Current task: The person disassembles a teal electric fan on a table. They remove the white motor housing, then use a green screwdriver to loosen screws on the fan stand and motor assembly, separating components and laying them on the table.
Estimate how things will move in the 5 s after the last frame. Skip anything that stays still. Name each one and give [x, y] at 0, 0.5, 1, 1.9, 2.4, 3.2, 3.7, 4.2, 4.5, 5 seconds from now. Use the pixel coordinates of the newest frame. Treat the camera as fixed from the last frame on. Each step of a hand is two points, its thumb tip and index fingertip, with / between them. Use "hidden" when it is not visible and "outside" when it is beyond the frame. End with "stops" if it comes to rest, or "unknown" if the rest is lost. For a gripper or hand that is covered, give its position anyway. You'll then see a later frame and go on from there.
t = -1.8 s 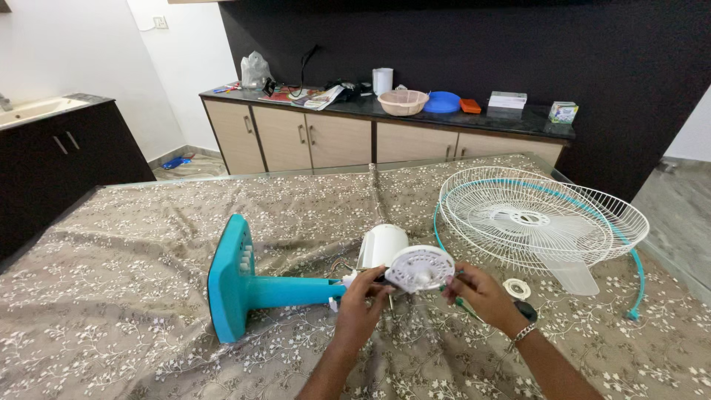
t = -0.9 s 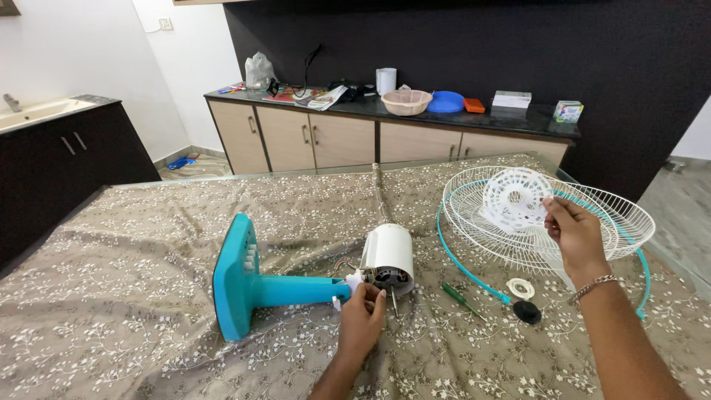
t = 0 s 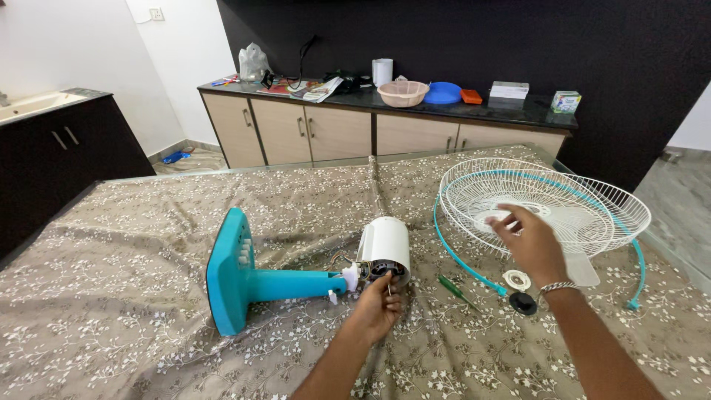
white cylindrical motor housing: [384, 248] [385, 255] [384, 259] [390, 273] [394, 274] [392, 274] [391, 274] [420, 240] [465, 188] [536, 200]
teal fan stand: [252, 281] [246, 279] [241, 278] [285, 231] [274, 239] [271, 238] stops
metal fan motor with shaft: [386, 270] [385, 275] [381, 281] [379, 288] [370, 291] [370, 290] [374, 289] [384, 274] [383, 261] [385, 268]
left hand: [389, 271]/[395, 281] [409, 294]/[401, 297] [409, 308]/[399, 307] [388, 318]/[383, 315] [392, 321]/[384, 316] [390, 320]/[384, 314] [393, 317]/[385, 314] [394, 313]/[389, 308] [397, 299]/[388, 298] [403, 299]/[396, 299]
right hand: [487, 223]/[497, 210] [427, 271]/[439, 252] [401, 253]/[403, 249] [411, 239]/[402, 230] [420, 268]/[414, 242] [421, 295]/[410, 243] [422, 295]/[394, 242] [450, 260]/[426, 213] [479, 224]/[490, 171] [531, 221]/[564, 180]

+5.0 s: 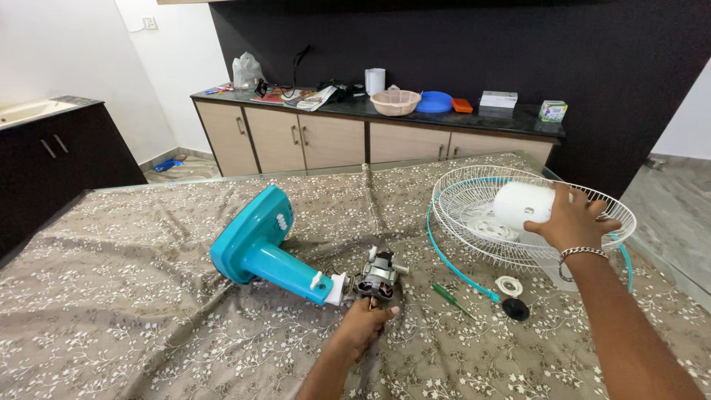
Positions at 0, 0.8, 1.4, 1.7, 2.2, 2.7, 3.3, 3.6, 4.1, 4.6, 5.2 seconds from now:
white cylindrical motor housing: [527, 208] [522, 201] [483, 189] stops
teal fan stand: [259, 251] [261, 254] [257, 251] [257, 254] [253, 267] [263, 282] stops
green screwdriver: [450, 299] [450, 299] [444, 292] [442, 290] [444, 282] [419, 268] [376, 302] [372, 305] [370, 307] stops
left hand: [397, 309]/[390, 308] [377, 320]/[362, 322] [290, 271]/[273, 277] [306, 268]/[307, 275] [312, 282]/[305, 283] [329, 287]/[326, 279] [331, 300]/[333, 290] stops
right hand: [522, 228]/[553, 188] [496, 223]/[511, 212] [408, 299]/[413, 289] [439, 296]/[446, 280] [447, 291]/[450, 288] [416, 275]/[413, 274] [369, 308]/[369, 303] [366, 311]/[367, 302] [364, 314]/[365, 305] [363, 300]/[382, 307] [355, 312]/[369, 308]

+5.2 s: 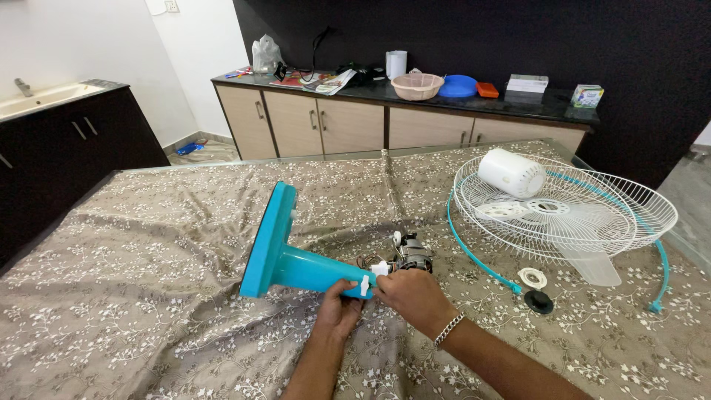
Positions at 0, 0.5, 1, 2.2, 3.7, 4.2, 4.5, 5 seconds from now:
teal fan stand: [284, 262] [283, 262] [289, 264] [304, 255] [292, 255] [291, 254] [293, 254] [297, 259]
green screwdriver: [385, 288] [384, 290] hidden hidden [401, 288] [394, 289] [395, 297] [400, 289]
left hand: [352, 284]/[352, 270] [350, 283]/[352, 273] [357, 287]/[353, 269] [362, 288]/[354, 273] [365, 284]/[367, 276] [360, 280]/[365, 276] [361, 282]/[365, 275] [369, 291]/[369, 268]
right hand: [375, 294]/[388, 291] [379, 291]/[397, 297] [387, 291]/[405, 293] [395, 302]/[393, 290] [401, 296]/[400, 277] [394, 295]/[395, 283] [393, 298]/[393, 288] [395, 294]/[401, 281]

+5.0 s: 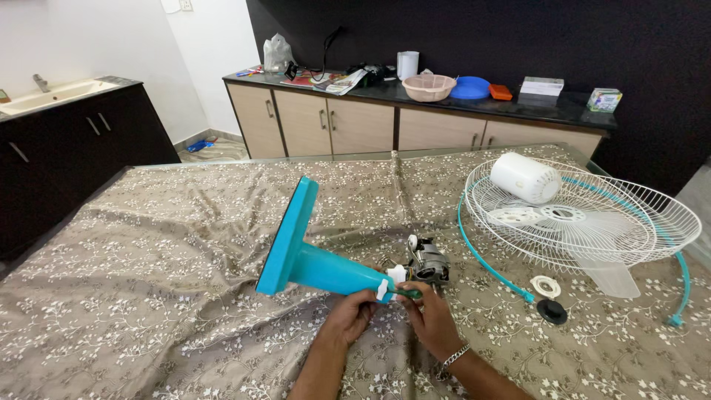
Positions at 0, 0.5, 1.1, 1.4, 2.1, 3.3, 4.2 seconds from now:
green screwdriver: [407, 293] [397, 289] hidden hidden [397, 278] [393, 277] [391, 270]
left hand: [375, 294]/[375, 271] [372, 290]/[376, 268] [370, 290]/[373, 271] [370, 291]/[373, 271] [369, 287]/[372, 276] stops
right hand: [402, 298]/[408, 285] [384, 303]/[388, 284] [393, 294]/[384, 284] [391, 298]/[385, 282] [401, 284]/[391, 270] [389, 283]/[387, 271] [388, 277]/[385, 262]

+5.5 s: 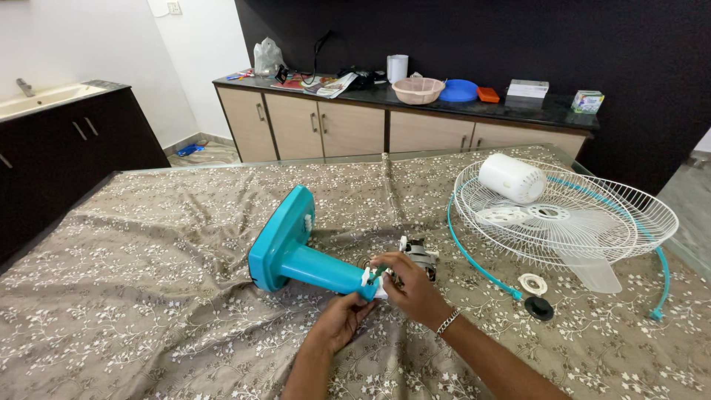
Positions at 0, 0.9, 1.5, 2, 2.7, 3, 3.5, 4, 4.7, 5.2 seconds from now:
green screwdriver: [378, 273] [436, 314] [445, 307] [459, 273] [463, 281] [447, 286] [395, 292] [394, 300] [393, 315] [393, 314]
left hand: [364, 295]/[369, 292] [405, 324]/[406, 317] [367, 294]/[376, 253] [367, 284]/[370, 272] [375, 289]/[366, 276] [365, 294]/[353, 284] [364, 295]/[368, 270] [371, 294]/[374, 280] [364, 311]/[370, 283] [368, 293]/[359, 277]
right hand: [378, 278]/[374, 264] [427, 293]/[401, 289] [444, 279]/[436, 284] [464, 262]/[448, 273] [467, 268]/[450, 283] [431, 280]/[421, 285] [387, 291]/[373, 274] [395, 310]/[379, 282] [387, 304]/[377, 290] [383, 304]/[378, 292]

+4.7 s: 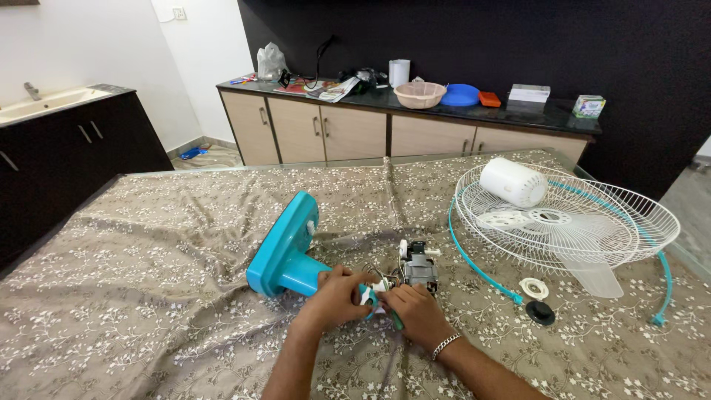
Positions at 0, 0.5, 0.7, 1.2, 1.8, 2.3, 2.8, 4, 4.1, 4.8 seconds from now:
teal fan stand: [292, 264] [293, 263] [290, 268] [294, 265] [292, 262] [296, 257] [295, 246] stops
green screwdriver: [396, 318] [396, 317] [395, 318] [397, 320] [396, 317] [417, 272] [405, 284] [490, 224] [505, 212] [569, 195]
left hand: [367, 314]/[373, 286] [371, 295]/[362, 280] [371, 296]/[371, 288] [364, 319]/[367, 293] [376, 300]/[367, 292] [374, 285]/[366, 280] [378, 277]/[359, 270] [333, 237]/[329, 220] [282, 231]/[304, 213] [305, 223]/[303, 201]
right hand: [389, 307]/[380, 293] [386, 307]/[381, 295] [386, 312]/[382, 298] [390, 317]/[380, 299] [388, 308]/[381, 293] [405, 267]/[400, 258] [398, 277]/[389, 263] [491, 208]/[476, 215] [522, 201]/[507, 211] [597, 192]/[579, 198]

